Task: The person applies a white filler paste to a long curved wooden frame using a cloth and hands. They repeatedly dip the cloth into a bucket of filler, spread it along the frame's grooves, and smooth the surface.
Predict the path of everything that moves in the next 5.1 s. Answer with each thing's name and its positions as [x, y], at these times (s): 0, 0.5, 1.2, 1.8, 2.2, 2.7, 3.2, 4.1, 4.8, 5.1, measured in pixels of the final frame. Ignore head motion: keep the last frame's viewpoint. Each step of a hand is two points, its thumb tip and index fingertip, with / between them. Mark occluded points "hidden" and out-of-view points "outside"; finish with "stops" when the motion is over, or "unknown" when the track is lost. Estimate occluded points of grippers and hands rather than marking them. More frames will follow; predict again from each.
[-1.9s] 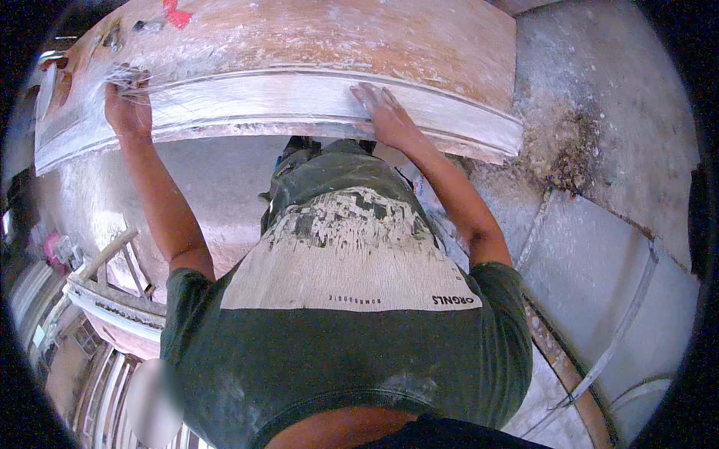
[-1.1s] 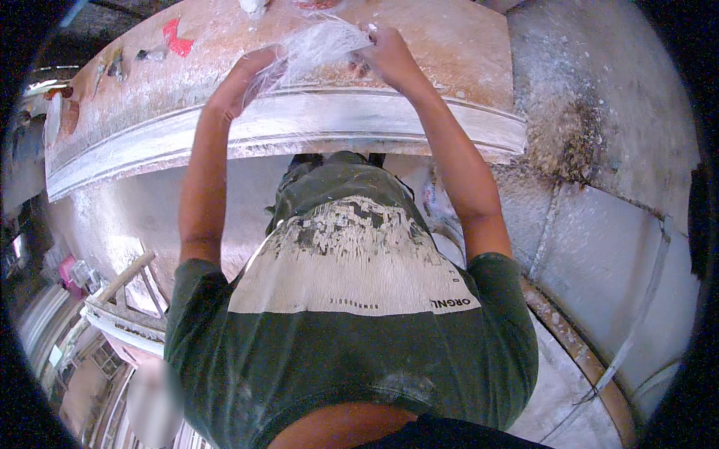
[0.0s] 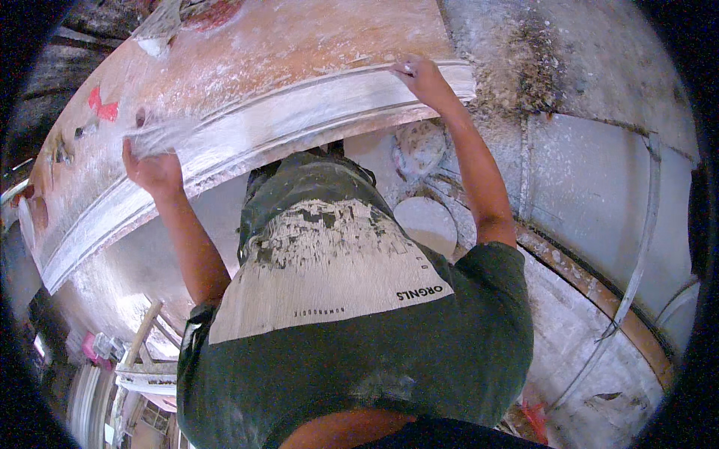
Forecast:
bundle of white fiber strands: [157, 137] [253, 96] [143, 144] [118, 175] [119, 201] [122, 228] [120, 240] [157, 126] [212, 116] [192, 101]
left hand: [130, 142]/[141, 115] [227, 81]/[231, 66] [122, 155]/[124, 140] [99, 186]/[99, 175] [104, 214]/[103, 203] [107, 245]/[105, 235] [108, 256]/[105, 246] [131, 134]/[141, 114] [183, 110]/[197, 92] [168, 107]/[175, 88]
right hand: [396, 74]/[397, 66] [291, 115]/[288, 73] [427, 98]/[420, 90] [373, 98]/[361, 83] [286, 144]/[265, 144] [268, 152]/[247, 154] [287, 108]/[289, 102] [328, 93]/[318, 94] [277, 138]/[269, 88] [333, 93]/[321, 92]

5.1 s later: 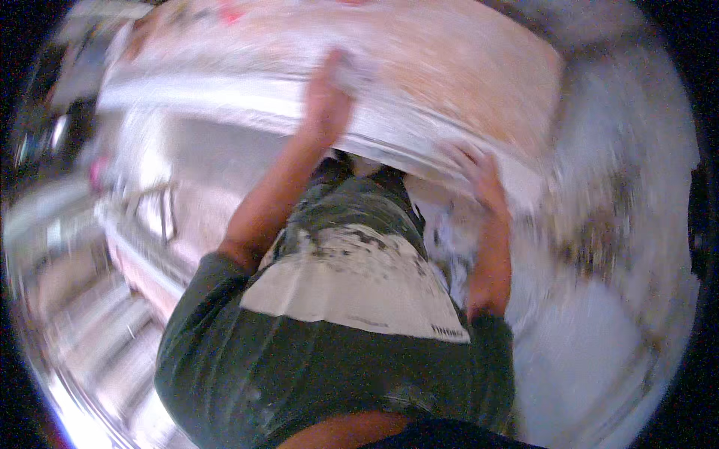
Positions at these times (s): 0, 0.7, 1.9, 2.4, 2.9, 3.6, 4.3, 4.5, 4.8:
bundle of white fiber strands: [351, 74] [300, 71] [154, 66] [124, 73] [112, 76] [106, 86] [95, 86] [92, 84] [108, 87]
left hand: [329, 63]/[345, 52] [285, 60]/[299, 55] [146, 65]/[155, 56] [119, 74]/[124, 69] [106, 74]/[116, 70] [105, 83]/[109, 80] [93, 85]/[97, 81] [92, 83]/[97, 81] [106, 84]/[112, 85]
right hand: [454, 157]/[446, 147] [361, 126]/[380, 74] [165, 81]/[174, 57] [206, 82]/[210, 68] [132, 80]/[137, 76] [114, 91]/[117, 71] [138, 88]/[143, 79] [146, 86]/[151, 74] [106, 92]/[113, 74]

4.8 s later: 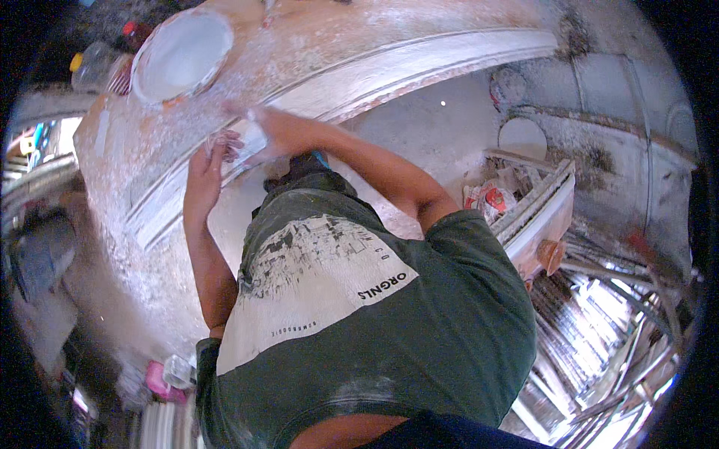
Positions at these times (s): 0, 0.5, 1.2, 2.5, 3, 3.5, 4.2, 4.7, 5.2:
orange plaster-coated bucket: [182, 58] [182, 58] [182, 58] [177, 59] [106, 257] [207, 379] hidden hidden hidden
left hand: [222, 140]/[233, 139] [208, 108]/[219, 108] [169, 163]/[176, 158] [143, 239]/[133, 238] [143, 264]/[141, 245] unknown
right hand: [245, 152]/[233, 105] [377, 74]/[369, 64] [222, 135]/[225, 137] [146, 53]/[155, 51] [61, 261]/[81, 262] [189, 399]/[201, 396] [206, 336]/[201, 339] [220, 309]/[212, 308] [167, 297]/[160, 293]

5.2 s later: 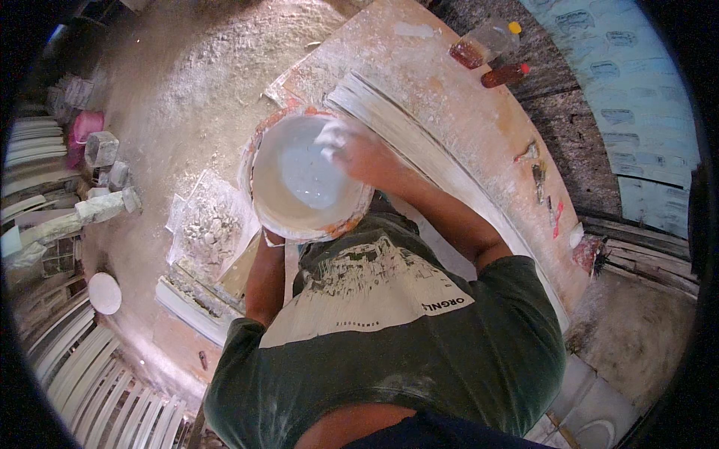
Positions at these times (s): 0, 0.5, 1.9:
orange plaster-coated bucket: hidden [327, 144] [499, 273]
right hand: [332, 155]/[327, 142] [362, 107]/[355, 107] [474, 213]/[469, 211]

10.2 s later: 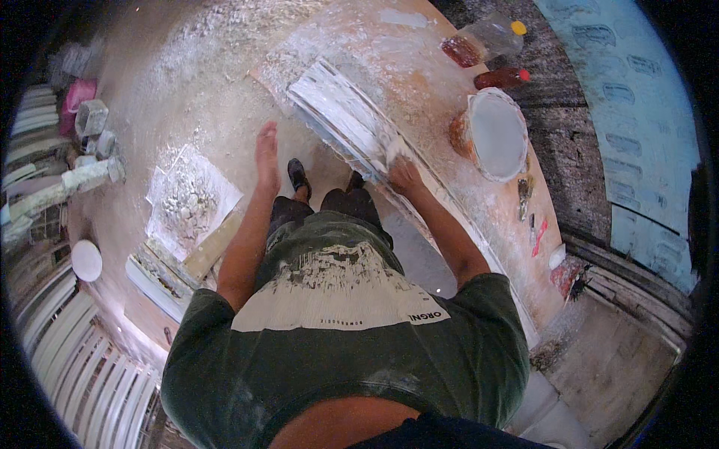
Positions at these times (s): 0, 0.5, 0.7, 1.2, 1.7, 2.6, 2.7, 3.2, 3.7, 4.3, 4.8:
left hand: [270, 136]/[270, 123] [336, 99]/[308, 89] [395, 162]/[365, 145] [473, 252]/[457, 236] [501, 292]/[489, 283] [528, 330]/[525, 322] [530, 331]/[528, 323] [533, 338]/[535, 330] [532, 332]/[529, 324] [512, 321]/[506, 314] [505, 314]/[493, 304]
right hand: [385, 165]/[384, 156] [330, 112]/[329, 103] [388, 165]/[385, 156] [458, 241]/[459, 233] [488, 283]/[488, 277] [522, 320]/[523, 317] [525, 320]/[526, 317] [525, 326]/[527, 322] [527, 326]/[528, 323] [509, 302]/[508, 295] [510, 311]/[511, 309]

